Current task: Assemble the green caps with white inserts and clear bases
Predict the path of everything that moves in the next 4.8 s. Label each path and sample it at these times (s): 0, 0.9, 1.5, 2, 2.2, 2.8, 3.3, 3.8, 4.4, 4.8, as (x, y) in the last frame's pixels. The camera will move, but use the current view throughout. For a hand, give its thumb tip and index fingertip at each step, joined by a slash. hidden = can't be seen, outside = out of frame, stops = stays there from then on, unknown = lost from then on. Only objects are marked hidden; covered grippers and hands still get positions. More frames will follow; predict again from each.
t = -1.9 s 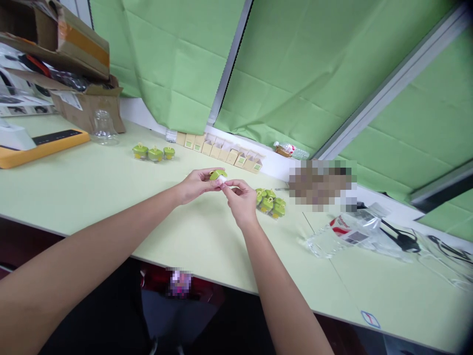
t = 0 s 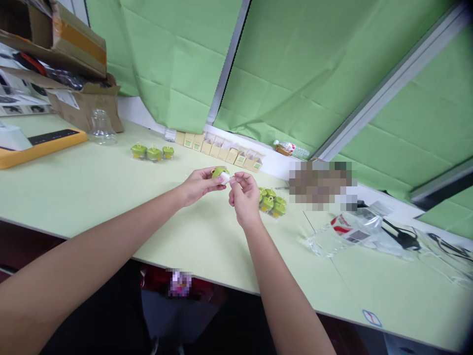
right hand: (232, 178)/(236, 177) (232, 185)/(228, 183) (232, 181)/(231, 180) (232, 184)/(225, 181) (230, 183)/(225, 181) (230, 180)/(234, 180) (231, 183)/(228, 185) (228, 182)/(228, 185) (229, 187)/(230, 190) (229, 188)/(230, 192)

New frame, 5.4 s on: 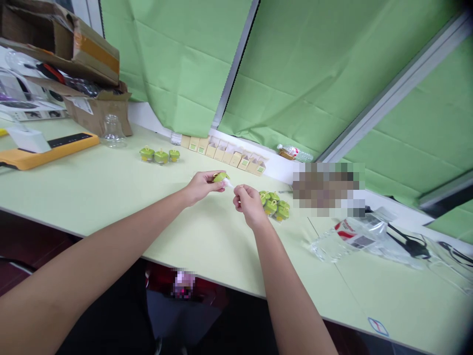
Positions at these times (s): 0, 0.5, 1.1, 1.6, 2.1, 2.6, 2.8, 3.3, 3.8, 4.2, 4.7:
green cap: (220, 177) (220, 176) (215, 171) (219, 174) (223, 178) (224, 178) (224, 178) (225, 178) (227, 180) stops
white insert: (227, 183) (227, 182) (219, 175) (224, 180) (227, 184) (228, 184) (227, 185) (228, 184) (228, 186) (229, 188) (229, 189)
left hand: (228, 184)/(228, 174) (226, 183)/(228, 174) (220, 175)/(221, 169) (224, 178)/(227, 176) (228, 181)/(231, 180) (228, 181)/(232, 179) (226, 180)/(231, 182) (226, 179)/(232, 180) (226, 181)/(232, 184) stops

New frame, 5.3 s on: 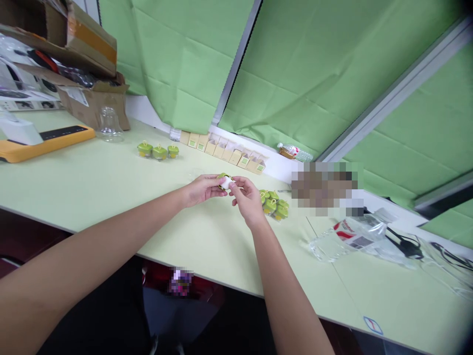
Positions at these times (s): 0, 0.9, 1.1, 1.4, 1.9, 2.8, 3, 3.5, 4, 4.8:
green cap: (224, 178) (224, 182) (222, 183) (221, 185) (220, 183) (221, 182) (221, 181) (223, 180) (223, 182) (228, 196)
left hand: (226, 179)/(231, 182) (225, 176)/(229, 179) (224, 177)/(226, 182) (221, 179)/(223, 186) (225, 181)/(225, 184) (222, 172)/(226, 179) (220, 170)/(227, 179) (222, 170)/(228, 177) (225, 172)/(231, 182) (226, 188)/(223, 193)
right hand: (231, 184)/(232, 179) (230, 184)/(234, 183) (228, 184)/(232, 184) (225, 186)/(228, 185) (226, 186)/(231, 181) (223, 192)/(226, 174) (224, 191)/(226, 175) (227, 190)/(228, 176) (228, 184)/(234, 178) (220, 192)/(222, 185)

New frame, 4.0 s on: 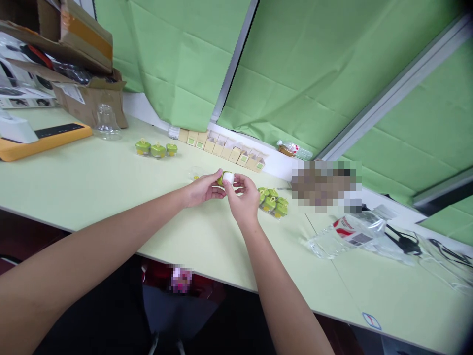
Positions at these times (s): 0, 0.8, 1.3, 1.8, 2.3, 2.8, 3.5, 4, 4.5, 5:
green cap: (222, 179) (227, 194) (230, 186) (221, 193) (222, 193) (240, 187) (250, 189) stops
clear plastic base: (192, 175) (192, 175) (203, 178) (217, 197) (221, 200) (239, 192) (245, 195) (251, 197) stops
green cap: (157, 149) (157, 149) (157, 149) (157, 149) (157, 149) (157, 149) (157, 149) (162, 151) (216, 192) (219, 188)
clear plastic base: (157, 156) (157, 156) (157, 156) (157, 156) (157, 156) (157, 156) hidden hidden (217, 198) (222, 195)
left hand: (224, 170)/(230, 180) (225, 185)/(223, 191) (206, 186)/(208, 173) (222, 205)/(222, 195) (225, 198)/(227, 191) (216, 182)/(217, 179) (168, 150)/(164, 140) (161, 150)/(163, 151) (218, 183)/(220, 180) (225, 200)/(229, 189)
right hand: (227, 182)/(233, 176) (220, 189)/(222, 183) (232, 181)/(232, 182) (227, 186)/(224, 187) (225, 189)/(222, 189) (244, 182)/(241, 184) (253, 181)/(252, 178) (218, 189)/(214, 190) (219, 185)/(215, 183) (222, 183)/(221, 185)

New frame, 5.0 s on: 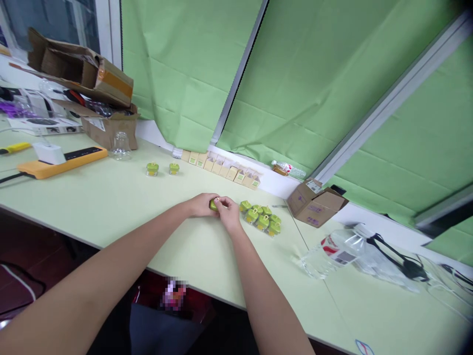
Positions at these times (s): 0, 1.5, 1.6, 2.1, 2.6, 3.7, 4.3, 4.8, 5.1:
green cap: (214, 204) (212, 205) (212, 205) (214, 202) (209, 199) (211, 195) (218, 200) (214, 199) (213, 199)
clear plastic base: (214, 210) (190, 192) stops
left hand: (218, 216)/(223, 205) (216, 209)/(227, 204) (216, 209)/(228, 205) (219, 212)/(224, 201) (212, 204)/(216, 200) (211, 198)/(217, 194) (221, 196)/(224, 194) (218, 192)/(221, 195) (215, 188)/(218, 194)

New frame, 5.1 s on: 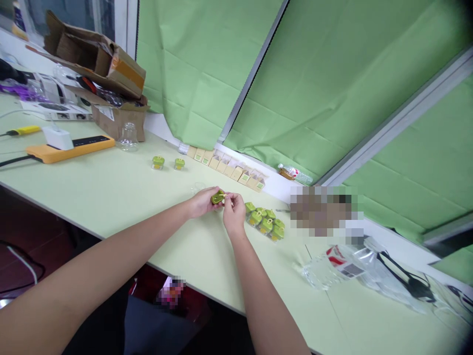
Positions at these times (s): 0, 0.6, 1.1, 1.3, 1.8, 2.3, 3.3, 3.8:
green cap: (218, 198) (211, 195) (211, 196) (211, 196) (211, 196) (211, 195) (227, 196) (230, 196)
left hand: (221, 187)/(223, 194) (216, 190)/(215, 191) (215, 191)/(215, 192) (215, 191)/(215, 192) (215, 191)/(216, 193) (213, 187)/(215, 192) (229, 197)/(223, 196) (231, 197)/(225, 196)
right hand: (229, 196)/(227, 197) (234, 198)/(233, 197) (226, 203)/(225, 202) (227, 204)/(223, 203) (224, 205)/(221, 202) (226, 198)/(226, 196) (225, 198)/(226, 199) (231, 195)/(231, 196)

